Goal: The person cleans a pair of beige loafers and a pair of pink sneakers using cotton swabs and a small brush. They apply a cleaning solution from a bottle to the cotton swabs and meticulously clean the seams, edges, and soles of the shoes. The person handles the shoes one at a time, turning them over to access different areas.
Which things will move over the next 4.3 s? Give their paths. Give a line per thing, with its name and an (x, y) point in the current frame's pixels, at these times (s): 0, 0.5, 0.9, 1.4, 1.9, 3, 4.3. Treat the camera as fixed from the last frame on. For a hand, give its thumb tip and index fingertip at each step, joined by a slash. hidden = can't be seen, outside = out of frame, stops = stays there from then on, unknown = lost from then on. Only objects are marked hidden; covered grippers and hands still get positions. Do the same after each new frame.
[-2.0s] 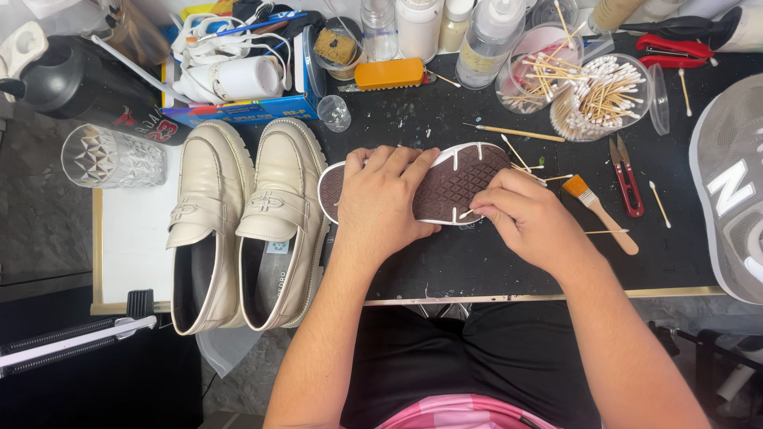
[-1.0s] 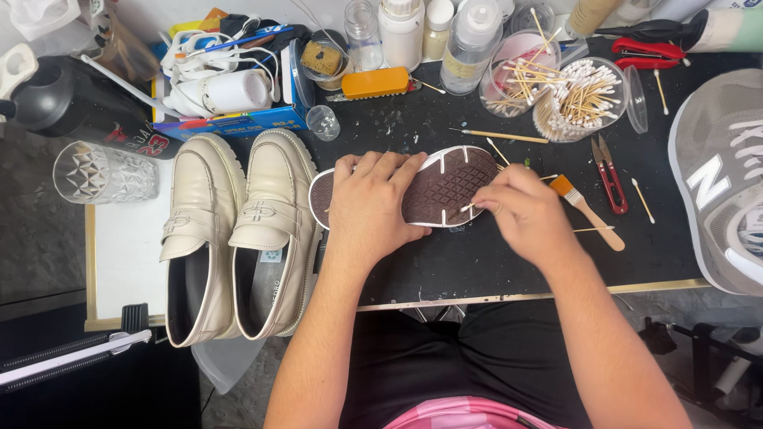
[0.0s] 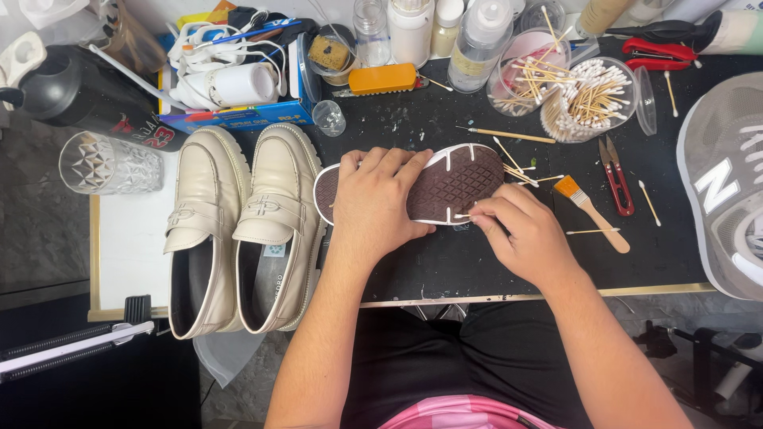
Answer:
wooden cotton swab: (476, 216) (472, 218) (472, 218) (485, 222) (487, 224) (475, 215) (514, 211)
right hand: (479, 219)/(479, 212) (473, 225)/(476, 218) (473, 225)/(474, 217) (484, 227)/(485, 220) (483, 225)/(484, 220) (478, 220)/(480, 215) (505, 211)/(507, 206)

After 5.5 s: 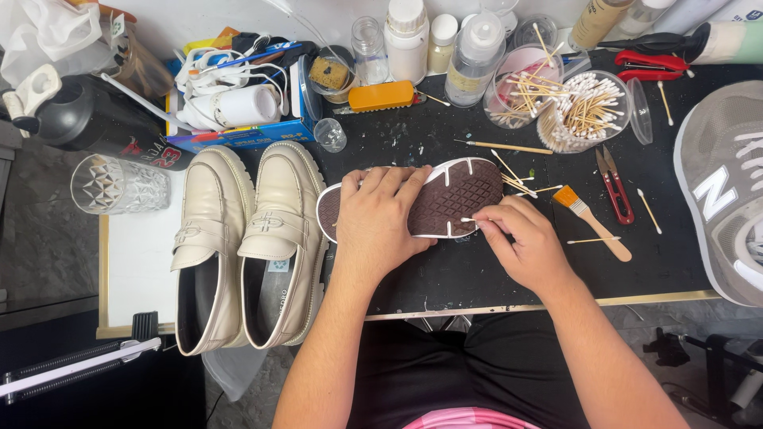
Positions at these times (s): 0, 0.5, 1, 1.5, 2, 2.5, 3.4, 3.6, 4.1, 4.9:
wooden cotton swab: (480, 219) (471, 221) (470, 216) (482, 212) (492, 219) (479, 221) (473, 227) (482, 224) (478, 231) (548, 87)
right hand: (481, 226)/(479, 218) (468, 226)/(466, 218) (468, 224)/(465, 216) (479, 218)/(477, 208) (487, 224)/(487, 216) (479, 226)/(476, 218) (470, 231)/(469, 223) (480, 230)/(479, 222) (475, 236)/(474, 228) (542, 97)/(553, 86)

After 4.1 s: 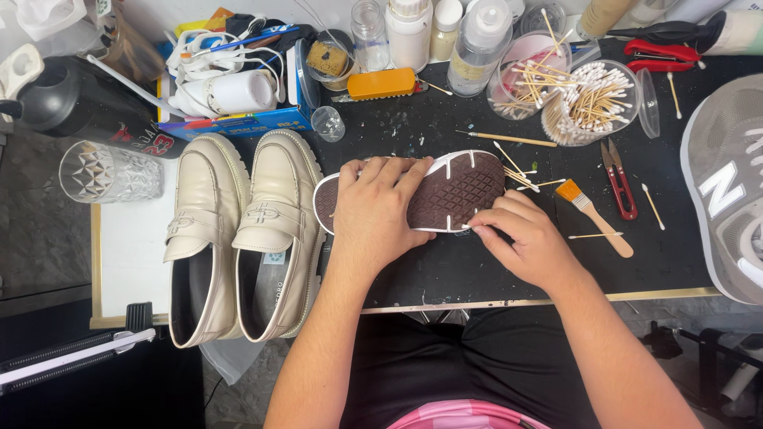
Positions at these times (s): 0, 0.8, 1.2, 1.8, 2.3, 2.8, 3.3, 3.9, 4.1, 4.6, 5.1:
wooden cotton swab: (482, 224) (559, 74) hidden hidden hidden hidden hidden hidden hidden hidden hidden
wooden cotton swab: (509, 160) (509, 160) (509, 160) (518, 152) outside (538, 3) (517, 174) (523, 175) (519, 171) stops
left hand: (426, 236)/(428, 158) (429, 237)/(428, 159) (428, 241)/(429, 159) (426, 238)/(426, 160) (425, 237)/(425, 158) (426, 237)/(425, 158) (435, 239)/(426, 155) (509, 21)/outside (502, 25)/outside stops
right hand: (478, 229)/(477, 221) (552, 85)/(564, 73) (522, 166)/(528, 159) (523, 160)/(533, 157) (546, 10)/outside (535, 10)/(542, 7) (482, 170)/(513, 168) (487, 182)/(531, 178) (482, 183)/(529, 181) stops

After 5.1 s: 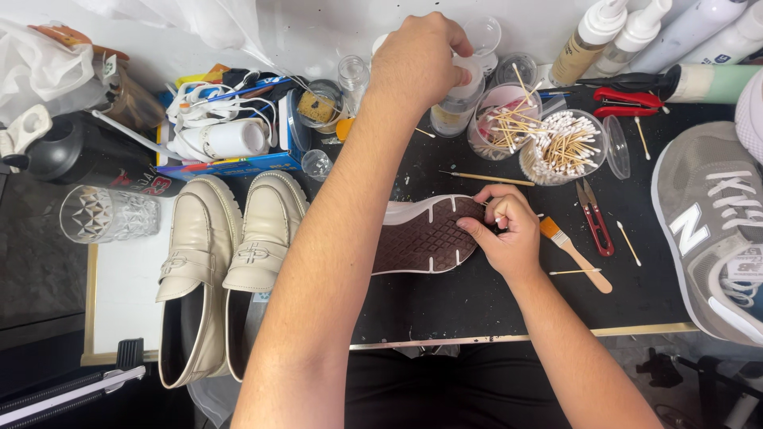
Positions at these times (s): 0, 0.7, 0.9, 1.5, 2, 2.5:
left hand: (465, 79)/(463, 50) (458, 81)/(454, 57) (462, 81)/(454, 56) (461, 83)/(453, 57) (459, 79)/(453, 55) (457, 86)/(449, 61)

